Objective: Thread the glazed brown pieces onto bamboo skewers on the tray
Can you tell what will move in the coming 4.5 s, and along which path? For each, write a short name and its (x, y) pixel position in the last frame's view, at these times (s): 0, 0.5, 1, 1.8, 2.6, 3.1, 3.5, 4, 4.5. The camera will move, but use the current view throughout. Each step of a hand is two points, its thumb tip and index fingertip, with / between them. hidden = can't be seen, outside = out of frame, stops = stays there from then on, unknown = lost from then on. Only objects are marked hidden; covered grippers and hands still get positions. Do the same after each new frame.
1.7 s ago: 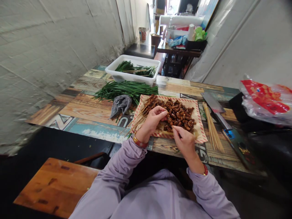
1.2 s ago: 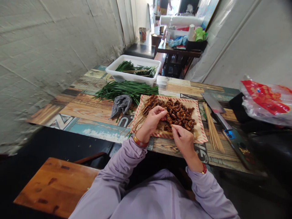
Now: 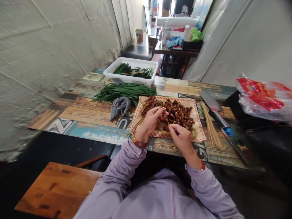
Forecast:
bamboo skewer with glazed pieces: (167, 120) (169, 119) (170, 119) (166, 120) (170, 119) (178, 119) (178, 119) (177, 119) (171, 119)
glazed brown piece: hidden hidden hidden hidden hidden hidden (173, 114) (166, 110) (165, 109)
left hand: (164, 109)/(166, 110) (168, 113)/(166, 107) (170, 115)/(169, 109) (162, 108)/(164, 107) (165, 109)/(166, 107) (164, 113)/(167, 112) (173, 117)/(174, 116) (168, 111)/(165, 109) (164, 110)/(165, 106)
right hand: (171, 128)/(168, 127) (172, 127)/(169, 126) (173, 126)/(170, 126) (172, 127)/(168, 127) (174, 126)/(172, 126) (184, 124)/(181, 123) (182, 124)/(179, 124) (181, 125)/(178, 124) (176, 128)/(172, 127)

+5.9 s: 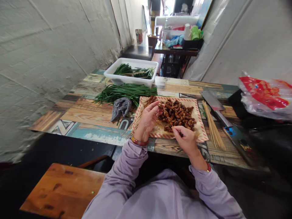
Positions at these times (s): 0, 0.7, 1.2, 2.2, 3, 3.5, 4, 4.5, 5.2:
glazed brown piece: (160, 107) (161, 107) (160, 108) (158, 108) (159, 107) (160, 108) (161, 109) (162, 109) (170, 112)
left hand: (159, 107)/(160, 102) (161, 108)/(162, 102) (160, 108)/(161, 102) (160, 108)/(155, 98) (160, 108)/(155, 97) (161, 109)/(157, 97) (161, 111)/(158, 98) (162, 109)/(160, 101) (171, 115)/(172, 113)

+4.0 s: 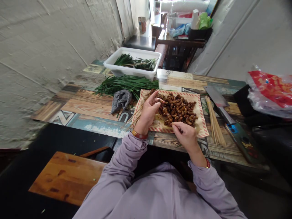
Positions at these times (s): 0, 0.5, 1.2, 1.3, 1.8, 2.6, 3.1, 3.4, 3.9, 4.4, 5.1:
bamboo skewer with glazed pieces: (167, 115) (168, 115) (173, 113) (172, 113) (171, 114) (168, 114) (169, 114) (169, 114) (166, 115) stops
glazed brown piece: (161, 102) (163, 102) (171, 106) (171, 108) (171, 109) (165, 106) (167, 106) (167, 106) (160, 104) stops
left hand: (162, 104)/(159, 91) (163, 102)/(161, 94) (172, 109)/(172, 106) (173, 110)/(173, 109) (171, 108)/(171, 109) (164, 101)/(167, 101) (167, 103)/(169, 103) (167, 103)/(170, 103) (157, 97)/(161, 98) (157, 99)/(158, 97) (156, 98)/(159, 96)

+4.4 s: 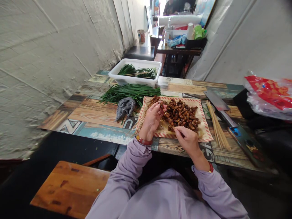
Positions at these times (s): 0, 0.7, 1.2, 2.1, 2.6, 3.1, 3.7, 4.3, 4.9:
bamboo skewer with glazed pieces: (169, 120) (169, 120) (170, 119) (170, 119) (170, 119) (172, 118) (176, 118) stops
glazed brown piece: (162, 109) (162, 109) (164, 110) (164, 110) (164, 110) (166, 110) (174, 112) (173, 114) (174, 114)
left hand: (161, 105)/(161, 104) (160, 105)/(162, 103) (162, 106)/(164, 105) (163, 106)/(165, 105) (164, 106)/(166, 106) (163, 105)/(167, 104) (172, 110)/(170, 105) (174, 113)/(171, 105) (175, 113)/(170, 105)
right hand: (176, 130)/(173, 131) (176, 130)/(173, 130) (176, 129)/(173, 129) (176, 129)/(173, 130) (175, 128)/(173, 130) (178, 127)/(175, 128) stops

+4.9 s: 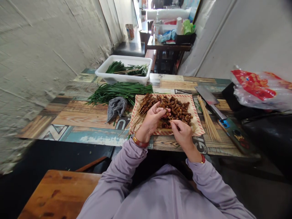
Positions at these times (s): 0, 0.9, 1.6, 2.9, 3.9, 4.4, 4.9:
bamboo skewer with glazed pieces: (168, 116) (165, 115) (161, 112) (160, 113) hidden (145, 105) (140, 117)
left hand: (167, 111)/(162, 103) (161, 107)/(155, 101) (154, 102)/(152, 98) (152, 103)/(148, 96) (163, 125)/(176, 122) (125, 122)/(124, 109) (133, 128)/(132, 115)

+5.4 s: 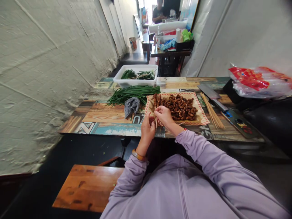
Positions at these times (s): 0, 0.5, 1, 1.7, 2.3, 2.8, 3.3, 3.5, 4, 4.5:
bundle of bamboo skewers: (212, 112) (212, 112) (212, 112) (214, 106) (212, 108) (221, 106) (215, 109) (213, 110) (208, 110) (216, 107)
bare bamboo skewer: hidden hidden hidden hidden hidden hidden hidden hidden (197, 120) (189, 114)
left hand: (153, 122)/(152, 112) (151, 122)/(147, 112) (171, 123)/(170, 112) (175, 113)/(173, 106) (199, 121)/(200, 117) (204, 123)/(203, 114) (200, 127)/(198, 115) (197, 128)/(196, 116) (194, 129)/(191, 116) (188, 129)/(182, 118)
right hand: (154, 112)/(155, 111) (160, 117)/(158, 120) unknown

